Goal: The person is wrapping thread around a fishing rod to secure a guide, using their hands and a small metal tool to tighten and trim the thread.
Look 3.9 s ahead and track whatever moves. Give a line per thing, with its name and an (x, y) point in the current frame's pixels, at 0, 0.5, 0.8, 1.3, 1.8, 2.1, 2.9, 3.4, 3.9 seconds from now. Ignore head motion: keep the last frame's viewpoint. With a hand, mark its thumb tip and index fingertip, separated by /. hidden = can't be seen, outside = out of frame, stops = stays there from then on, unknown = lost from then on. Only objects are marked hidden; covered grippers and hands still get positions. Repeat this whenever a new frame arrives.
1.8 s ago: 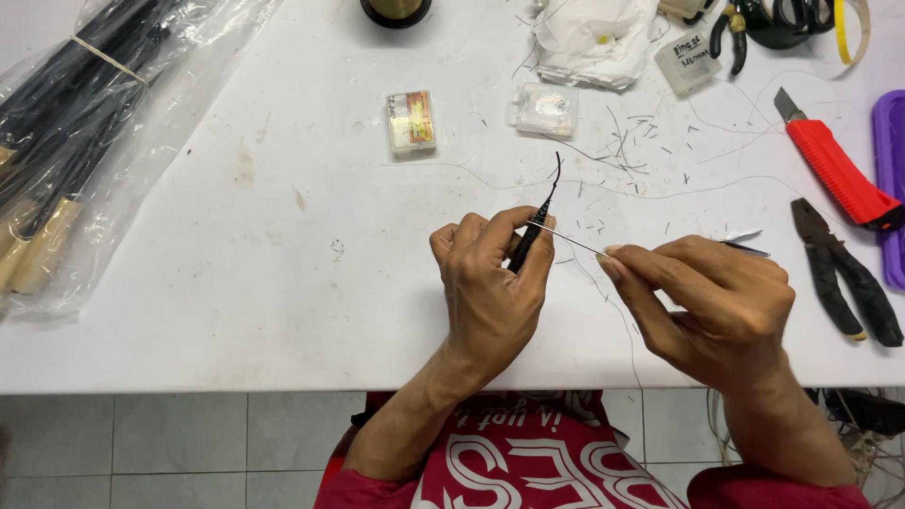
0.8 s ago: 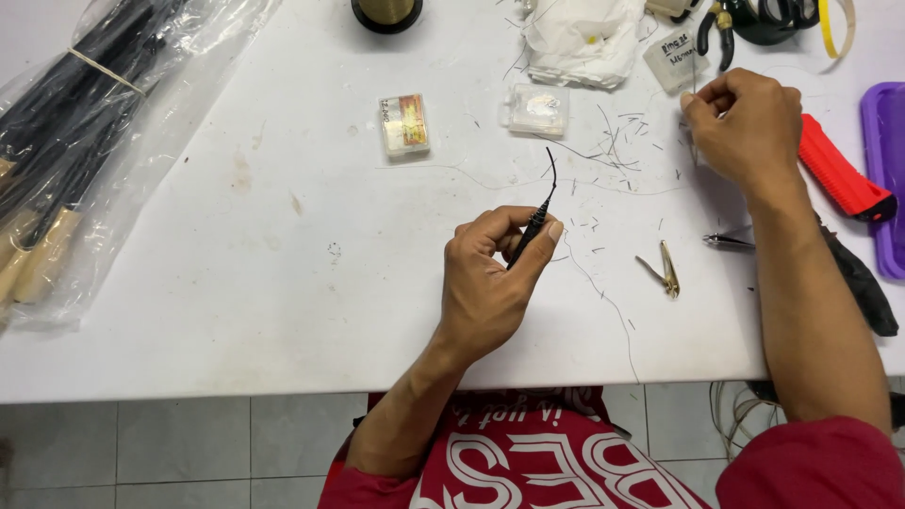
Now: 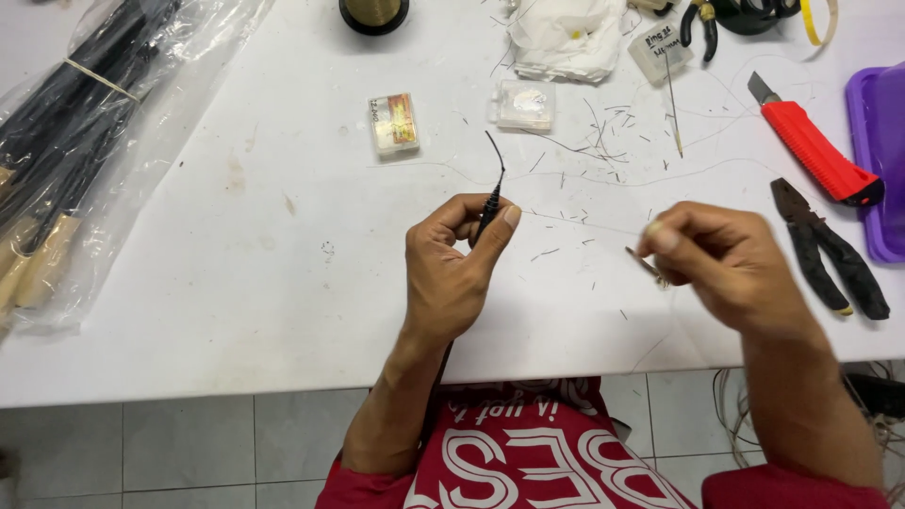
black fishing rod: (481, 230) (458, 223) (478, 226) (485, 233) (495, 225) (506, 228) (533, 255) (540, 258) (541, 260)
gold nail clipper: (652, 269) (652, 269) (652, 269) (649, 259) (647, 258) (648, 267) (643, 266) (617, 267) (600, 272)
length of thin black thread: (608, 228) (687, 190) (672, 189) (664, 191) (666, 193) (671, 192) stops
left hand: (513, 212)/(514, 214) (489, 205)/(489, 206) (510, 205)/(509, 209) (518, 212)/(517, 215) (509, 215)/(508, 202) (525, 216)/(517, 202) (571, 254)/(568, 247) (573, 268)/(571, 265) (575, 272)/(569, 270)
right hand: (655, 235)/(640, 258) (896, 174)/(875, 188) (800, 156)/(823, 141) (634, 269)/(654, 256) (642, 273)/(664, 271) (643, 286)/(653, 285) (649, 288)/(700, 220) (606, 300)/(674, 269) (591, 306)/(660, 275)

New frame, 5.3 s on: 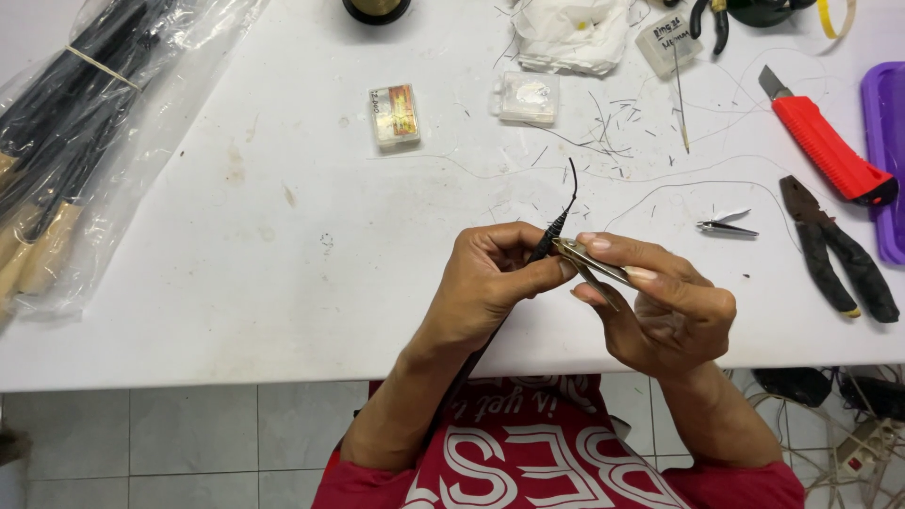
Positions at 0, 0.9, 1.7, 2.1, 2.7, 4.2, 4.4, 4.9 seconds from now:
black fishing rod: (537, 254) (511, 256) (514, 242) (503, 256) (511, 242) (357, 178) (353, 168) (354, 155)
gold nail clipper: (591, 263) (636, 264) (617, 294) stops
length of thin black thread: (679, 184) (673, 185) (676, 200) (664, 206) stops
left hand: (573, 263)/(571, 261) (558, 244)/(554, 243) (567, 235)/(556, 231) (510, 196)/(529, 210) (545, 220)/(548, 224) (345, 217)/(343, 203) (336, 208)/(335, 194) (345, 203)/(333, 183)
right hand: (586, 295)/(649, 283) (614, 271)/(652, 228) (601, 260)/(589, 263) (639, 255)/(653, 234) (464, 352)/(457, 360) (360, 152)/(358, 176) (358, 182)/(365, 198) (500, 252)/(485, 252)

